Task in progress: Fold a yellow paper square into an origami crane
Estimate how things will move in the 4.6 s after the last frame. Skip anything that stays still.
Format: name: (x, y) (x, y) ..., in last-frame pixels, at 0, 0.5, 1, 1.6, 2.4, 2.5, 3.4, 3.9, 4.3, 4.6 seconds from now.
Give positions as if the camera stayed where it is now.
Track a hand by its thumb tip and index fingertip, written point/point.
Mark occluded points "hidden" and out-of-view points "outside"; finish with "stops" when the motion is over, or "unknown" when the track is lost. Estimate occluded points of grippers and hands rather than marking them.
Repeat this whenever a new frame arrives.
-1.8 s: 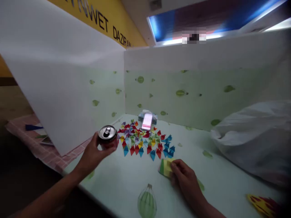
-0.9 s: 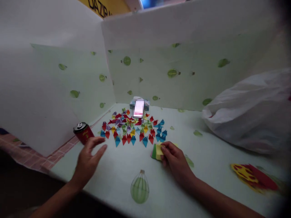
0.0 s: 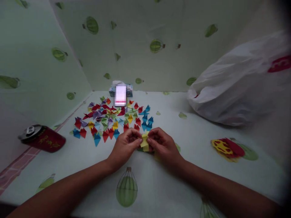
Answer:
right hand: (147, 139)/(149, 138) (146, 141)/(148, 140) (147, 142)/(148, 142) (147, 144)/(147, 145) (147, 138)/(147, 140) stops

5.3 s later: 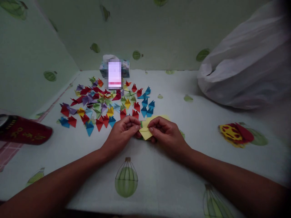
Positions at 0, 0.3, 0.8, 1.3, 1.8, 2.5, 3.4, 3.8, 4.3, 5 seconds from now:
left hand: (143, 126)/(140, 125) (145, 130)/(143, 128) (146, 131)/(143, 131) (147, 131)/(142, 129) (145, 129)/(143, 127) (144, 131)/(142, 129) (144, 132)/(143, 129) (144, 134)/(141, 130) (144, 131)/(140, 129) (144, 130)/(139, 127)
right hand: (149, 129)/(150, 129) (149, 128)/(150, 128) (148, 130)/(149, 130) (148, 126)/(147, 129) (146, 129)/(151, 136) (147, 128)/(152, 135) (147, 133)/(148, 133) (145, 134)/(147, 134) (148, 135)/(147, 136) (147, 135)/(147, 133)

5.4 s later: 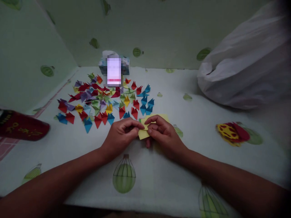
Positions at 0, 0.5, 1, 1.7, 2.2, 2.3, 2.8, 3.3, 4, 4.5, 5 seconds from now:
left hand: (139, 128)/(143, 129) (139, 128)/(143, 129) (142, 127)/(141, 125) (137, 127)/(139, 127) (143, 126)/(140, 122) (144, 127)/(141, 123) (143, 127)/(141, 124) (144, 127)/(142, 125) (144, 128)/(142, 127) stops
right hand: (147, 129)/(147, 125) (147, 127)/(147, 124) (146, 127)/(147, 125) (143, 130)/(146, 136) (143, 131)/(148, 136) (143, 131)/(147, 136) (142, 131)/(149, 137) (143, 129)/(150, 138) (143, 129)/(148, 137) stops

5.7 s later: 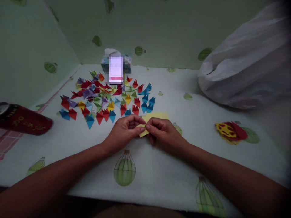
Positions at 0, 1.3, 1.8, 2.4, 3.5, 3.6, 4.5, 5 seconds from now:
left hand: (147, 128)/(144, 124) (145, 125)/(143, 123) (145, 126)/(143, 124) (144, 126)/(143, 124) (145, 124)/(142, 117) stops

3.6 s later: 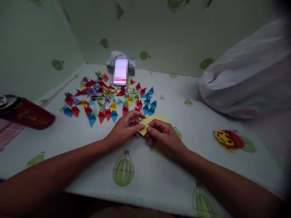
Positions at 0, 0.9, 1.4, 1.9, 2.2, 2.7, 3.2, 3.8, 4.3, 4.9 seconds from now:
left hand: (147, 126)/(145, 119) (146, 127)/(145, 120) (147, 128)/(146, 121) (147, 127)/(146, 120) (146, 127)/(146, 120) (147, 127)/(146, 121) (147, 126)/(146, 120) (150, 129)/(144, 129) (145, 121)/(144, 129) (148, 133)/(145, 131)

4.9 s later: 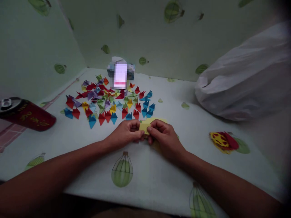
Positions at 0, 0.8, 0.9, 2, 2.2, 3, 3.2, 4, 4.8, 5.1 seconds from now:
left hand: (146, 134)/(144, 133) (147, 130)/(144, 123) (147, 131)/(144, 123) (147, 132)/(143, 128) (147, 132)/(143, 128) (146, 132)/(144, 130) (146, 131)/(144, 130) (146, 129)/(144, 130) (147, 127)/(144, 128) (147, 126)/(144, 128)
right hand: (146, 128)/(151, 132) (147, 127)/(151, 131) (147, 127)/(151, 131) (143, 131)/(147, 134) (143, 130)/(149, 135) (146, 131)/(148, 131) (146, 131)/(147, 130) (147, 131)/(142, 129) (149, 126)/(150, 130) (147, 126)/(148, 130)

